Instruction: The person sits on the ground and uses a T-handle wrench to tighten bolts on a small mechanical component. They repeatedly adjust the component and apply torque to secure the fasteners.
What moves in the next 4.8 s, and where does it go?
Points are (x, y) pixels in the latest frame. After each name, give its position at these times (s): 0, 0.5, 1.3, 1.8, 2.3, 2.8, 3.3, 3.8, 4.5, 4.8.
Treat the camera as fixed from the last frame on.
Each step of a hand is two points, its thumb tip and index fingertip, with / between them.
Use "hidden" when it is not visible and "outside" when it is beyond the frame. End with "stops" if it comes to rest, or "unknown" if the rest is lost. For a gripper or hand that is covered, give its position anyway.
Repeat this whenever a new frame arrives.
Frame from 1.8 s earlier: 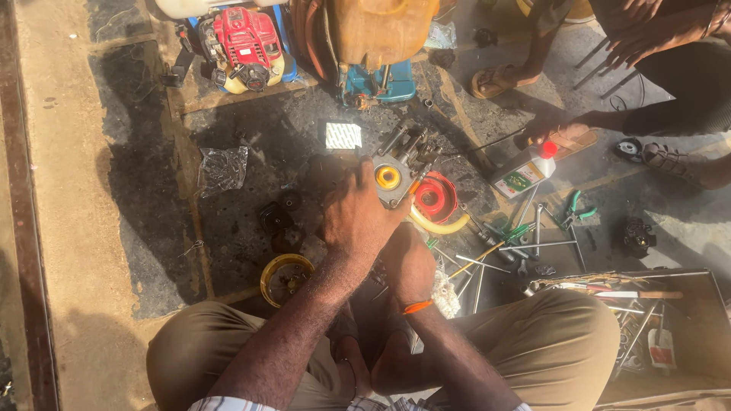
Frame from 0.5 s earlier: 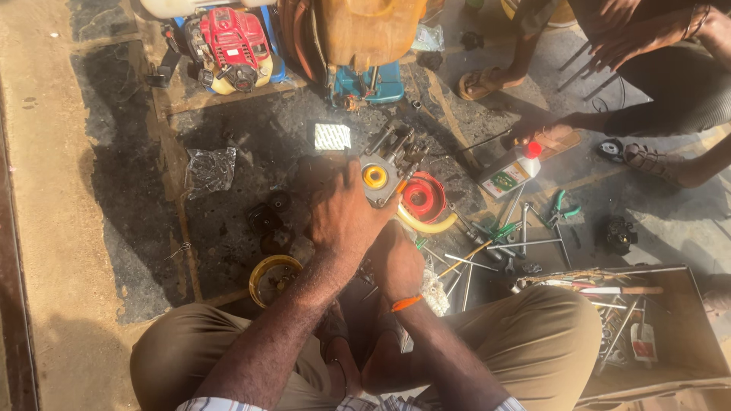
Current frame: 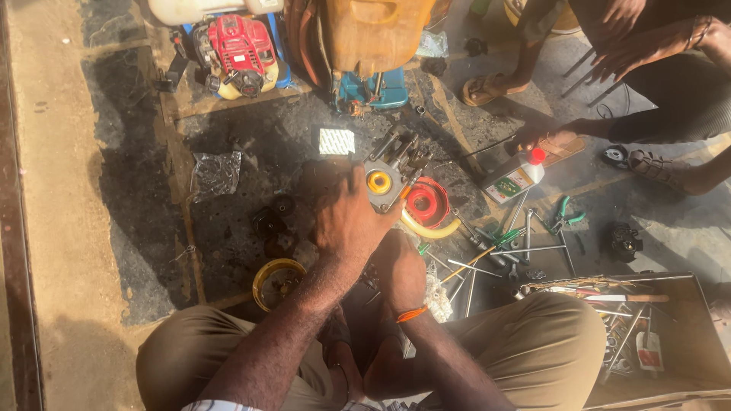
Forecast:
metal pump and engine assembly with yellow cap: (382, 194) (383, 197) (389, 209) (383, 212) (386, 212) (388, 207) (390, 210) (392, 207) (390, 213) (391, 205)
long T-handle wrench: hidden hidden hidden hidden (618, 211) (493, 192) (495, 186) (514, 188) (489, 200) (500, 182)
left hand: (402, 204)/(357, 169) (405, 205)/(359, 171) (406, 223)/(379, 158) (397, 225)/(371, 162) (399, 222)/(374, 160) (403, 217)/(374, 159) (404, 220)/(377, 161) (407, 217)/(375, 159) (404, 227)/(383, 164) (411, 222)/(380, 157)
right hand: (381, 244)/(389, 239) (380, 250)/(388, 239) (533, 253)/(532, 260) (568, 240)/(562, 251) outside/(683, 209) (648, 122)/(578, 193) (567, 126)/(570, 113) (558, 121)/(529, 158) (517, 193)/(521, 140) (540, 128)/(552, 140)

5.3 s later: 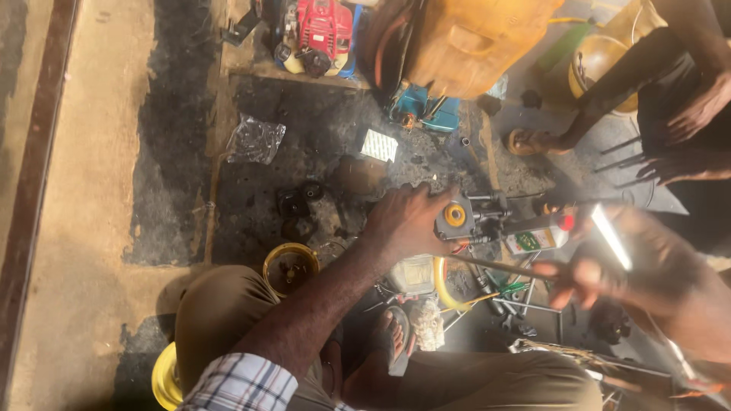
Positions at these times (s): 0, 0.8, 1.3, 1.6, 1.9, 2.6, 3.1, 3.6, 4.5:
long T-handle wrench: (560, 277) (557, 277) (567, 293) (647, 318) (576, 262) (575, 258) (586, 253) (560, 229) (550, 230)
left hand: (455, 255)/(453, 186) (447, 261)/(450, 189) (449, 263)/(446, 194) (454, 256)/(442, 190) (454, 254)/(440, 186) stops
right hand: (578, 271)/(567, 234) (559, 307)/(588, 260) (569, 291)/(588, 283) (581, 260)/(602, 252) (633, 228)/(620, 234) (666, 222)/(627, 235) (643, 214)/(622, 219) (603, 197)/(615, 191) (640, 184)/(609, 188)

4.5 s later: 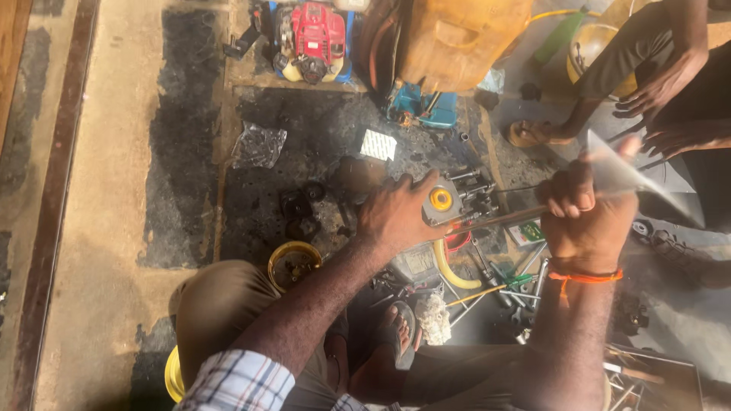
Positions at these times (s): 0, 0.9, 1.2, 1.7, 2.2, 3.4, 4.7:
long T-handle wrench: (543, 211) (649, 231) (471, 325) hidden hidden hidden hidden
right hand: (631, 161)/(601, 167) (598, 196)/(594, 192) (477, 268)/(480, 269) (465, 257)/(458, 248) (454, 245)/(448, 238) (335, 299)/(340, 291) (271, 251)/(265, 229)

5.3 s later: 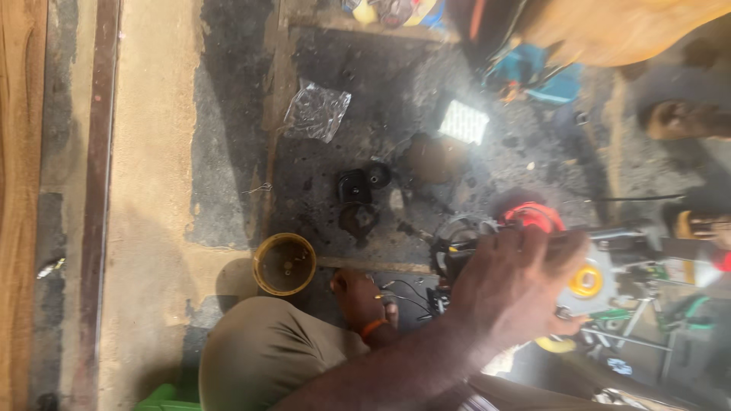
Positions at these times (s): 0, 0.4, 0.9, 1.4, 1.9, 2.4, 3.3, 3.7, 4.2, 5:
metal pump and engine assembly with yellow cap: (560, 283) (581, 282) (569, 282) (569, 278) (571, 277) (571, 275) (566, 274) (580, 281) stops
left hand: (575, 322)/(577, 236) (596, 312)/(602, 216) (581, 309)/(588, 209) (583, 306)/(591, 208) (586, 307)/(591, 206) (583, 304)/(587, 206) (577, 292)/(587, 201) (594, 303)/(600, 209) (590, 305)/(600, 207) (592, 316)/(610, 215)
right hand: (335, 280)/(335, 277) (493, 356)/(458, 348) (550, 287)/(562, 275) (533, 287)/(552, 294) (533, 288)/(549, 289) (529, 287)/(544, 283) outside/(727, 340) (655, 318)/(653, 321) outside outside

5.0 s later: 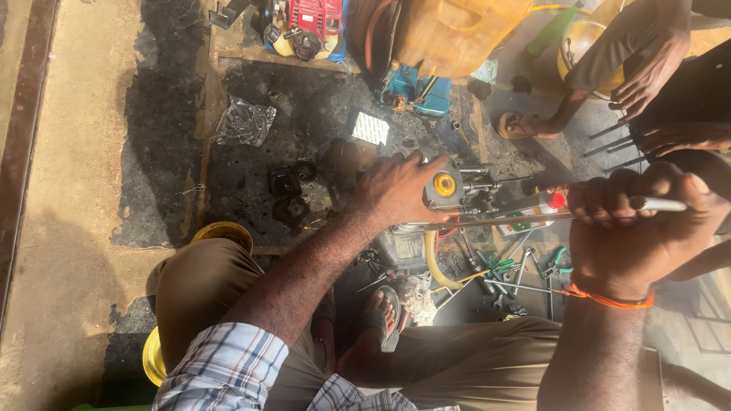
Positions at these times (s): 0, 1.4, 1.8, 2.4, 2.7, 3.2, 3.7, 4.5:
long T-handle wrench: (560, 217) (563, 223) (543, 231) (580, 225) (590, 214) (536, 215) (565, 217) (551, 221)
right hand: (697, 188)/(647, 211) (695, 187)/(679, 141) (572, 243)/(545, 231) (673, 181)/(595, 211) (677, 204)/(673, 157) (582, 187)/(534, 187) (665, 149)/(586, 144) (587, 168)/(525, 228)

